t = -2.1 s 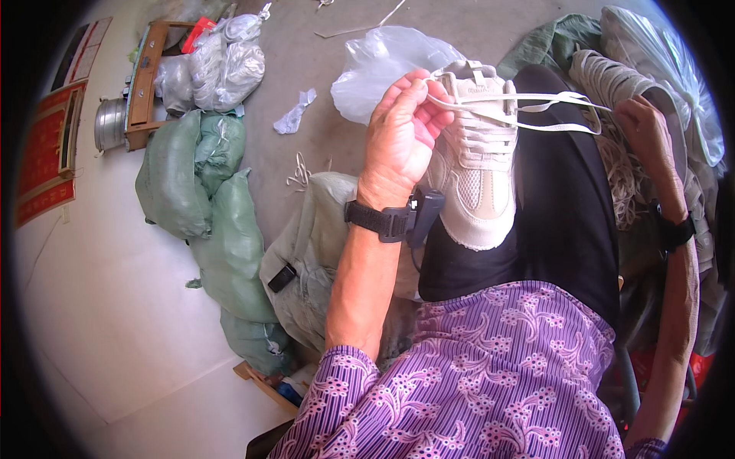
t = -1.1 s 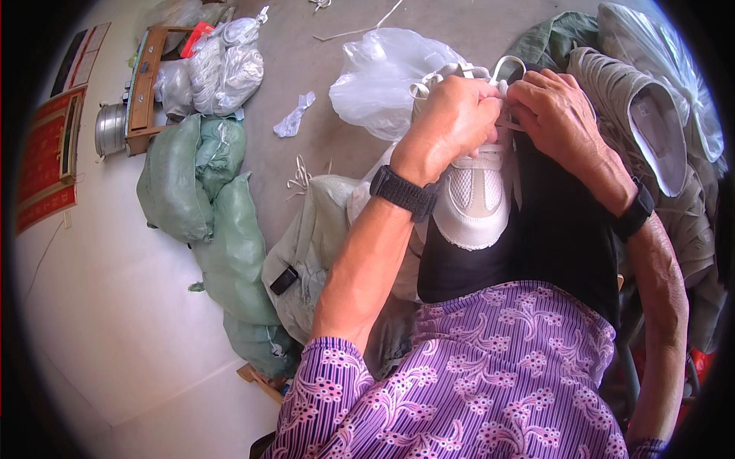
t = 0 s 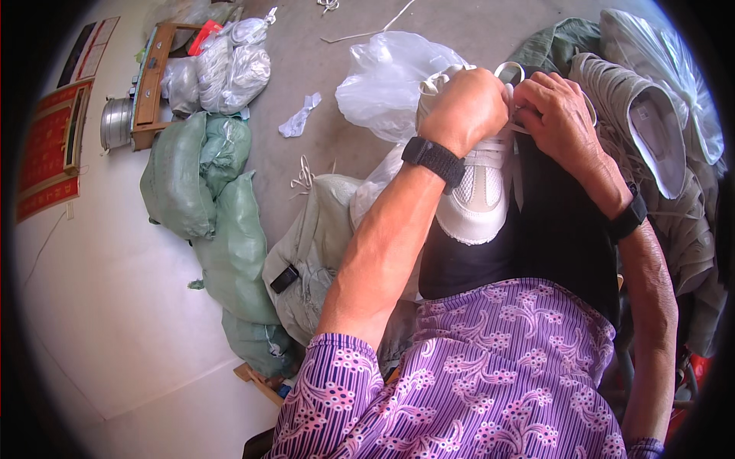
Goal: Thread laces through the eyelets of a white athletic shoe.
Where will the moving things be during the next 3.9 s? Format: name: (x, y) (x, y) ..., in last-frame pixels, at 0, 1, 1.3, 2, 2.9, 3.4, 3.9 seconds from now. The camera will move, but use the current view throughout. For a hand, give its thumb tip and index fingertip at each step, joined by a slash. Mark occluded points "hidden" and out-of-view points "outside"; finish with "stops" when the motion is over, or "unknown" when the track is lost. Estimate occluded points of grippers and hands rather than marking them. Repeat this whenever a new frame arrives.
white shoelace: (509, 94) (509, 99) (497, 117) (513, 118) (524, 115) (540, 121) (538, 92)
left hand: (495, 104)/(500, 107) (491, 105)/(487, 107) (471, 102)/(465, 100) (495, 118)/(495, 111) (509, 130)/(511, 122) (527, 135)/(522, 133) (531, 120)/(526, 120)
right hand: (528, 108)/(525, 102) (523, 109)/(523, 104) (523, 109)/(521, 100) (518, 99)/(519, 97) (525, 79)/(519, 91) (566, 54)/(556, 69) unknown

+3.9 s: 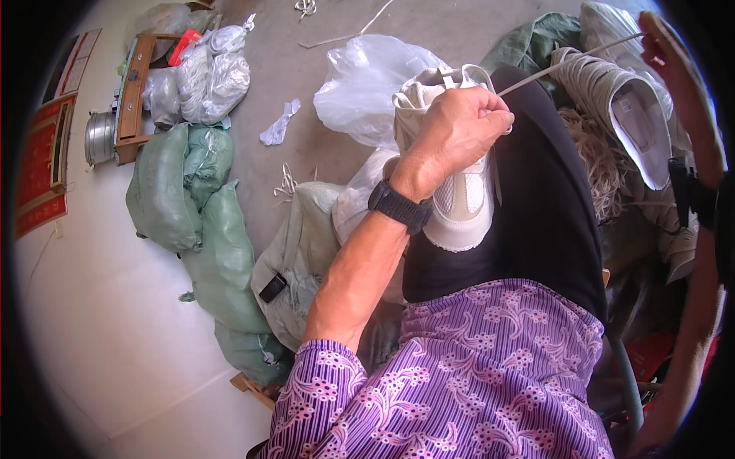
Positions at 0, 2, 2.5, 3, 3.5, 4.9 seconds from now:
white shoelace: (514, 90) (447, 128) (490, 118) (494, 118) (493, 119) (458, 118)
left hand: (508, 118)/(503, 118) (389, 78)/(386, 80) (483, 88)/(470, 89) (488, 90)/(467, 86) (492, 79)/(478, 79) (395, 94)/(396, 87)

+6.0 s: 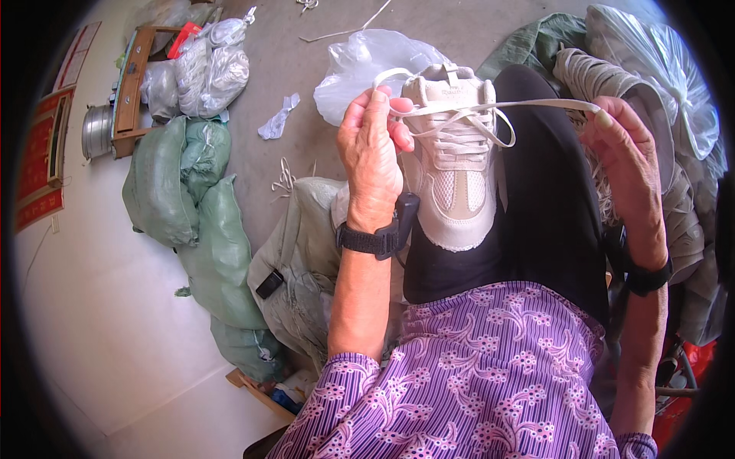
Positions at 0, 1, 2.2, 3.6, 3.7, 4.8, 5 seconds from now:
left hand: (378, 93)/(385, 90) (355, 101)/(370, 97) (336, 104)/(349, 100) (370, 126)/(381, 123) (370, 126)/(381, 123) (321, 94)/(337, 90) (316, 96)/(330, 96)
right hand: (601, 111)/(586, 111) (619, 88)/(610, 101) (515, 104)/(516, 103) (519, 108)/(519, 103) (519, 109)/(519, 104) (515, 99)/(517, 97) (520, 102)/(517, 98)

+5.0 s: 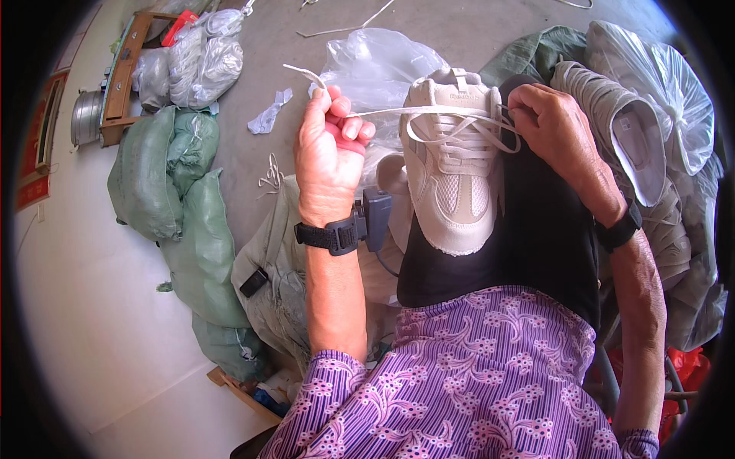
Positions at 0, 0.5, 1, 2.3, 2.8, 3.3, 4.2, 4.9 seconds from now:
white shoelace: (455, 119) (456, 119) (452, 118) (456, 120) (462, 121) (455, 129) (468, 115) (499, 115)
left hand: (319, 90)/(334, 91) (304, 96)/(318, 97) (310, 85)/(316, 86) (418, 92)/(412, 92) (418, 92)/(421, 102) (420, 95)/(423, 100) (404, 81)/(411, 84) (492, 93)/(483, 103)
right hand: (522, 111)/(519, 106) (519, 105)/(519, 105) (509, 101)/(509, 100) (512, 104)/(510, 102) (507, 81)/(506, 79) (443, 94)/(434, 88) (538, 100)/(535, 97) (523, 89)/(523, 83)

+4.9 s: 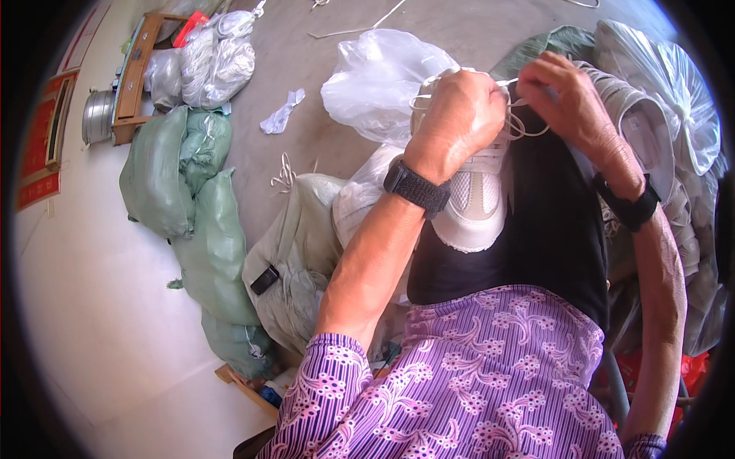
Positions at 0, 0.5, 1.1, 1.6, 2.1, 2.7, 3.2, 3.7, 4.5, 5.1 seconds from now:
white athletic shoe upper: (469, 165) (466, 161) (465, 159) (466, 164) (464, 161) (467, 165) (467, 165) (467, 162) (466, 145) (234, 132)
white shoelace: (508, 115) (497, 128) (471, 117) (473, 121) (470, 118) (473, 122) (472, 125) (474, 121) (459, 110) (151, 104)
left hand: (500, 93)/(492, 103) (492, 102)/(498, 105) (442, 77)/(433, 76) (440, 74)/(437, 73) (437, 58)/(434, 59) (439, 86)/(426, 92) (440, 107)/(435, 119) (447, 104)/(435, 114) (421, 92)/(424, 103) (186, 114)/(234, 80)
right hand: (531, 89)/(531, 82) (521, 105)/(520, 102) (519, 122)/(518, 115) (528, 130)/(530, 126) (524, 128)/(526, 127) (525, 133)/(525, 131) (527, 135)/(530, 133) (525, 136)/(529, 133) (543, 113)/(543, 108) (513, 118)/(513, 109)

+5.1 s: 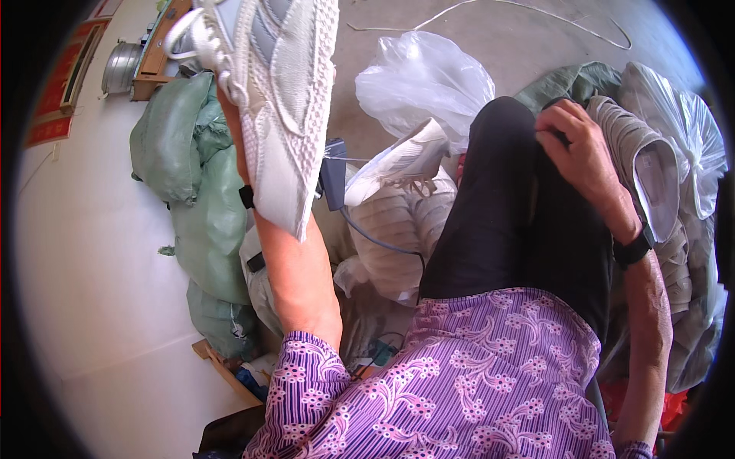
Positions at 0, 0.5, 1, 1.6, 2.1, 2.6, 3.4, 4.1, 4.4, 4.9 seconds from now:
white athletic shoe upper: (279, 92) (207, 133) (136, 128) (101, 217) (101, 230) (317, 231) (459, 325) (680, 217) (665, 210) (663, 203)
white shoelace: (201, 44) hidden (41, 207) hidden hidden (226, 211) (374, 224) hidden hidden hidden
white athletic shoe upper: (400, 163) (406, 197) (400, 247) (394, 241) (462, 174) (527, 177) (536, 300) (675, 205) (660, 198) (658, 187)
left hand: (236, 62)/(290, 42) (171, 7)/outside outside (130, 10)/outside (118, 75)/(133, 33) (251, 153)/(241, 102) (452, 221)/(438, 160) (472, 76)/(471, 69) (439, 94)/(439, 93) (449, 122)/(444, 103)
right hand: (545, 133)/(546, 126) (468, 166)/(444, 150) (452, 205)/(441, 200) (413, 213)/(365, 209) (450, 190)/(448, 164) (593, 126)/(543, 108) (519, 422)/(466, 283) (666, 171)/(661, 175) (647, 161)/(645, 165) (658, 206)/(654, 204)

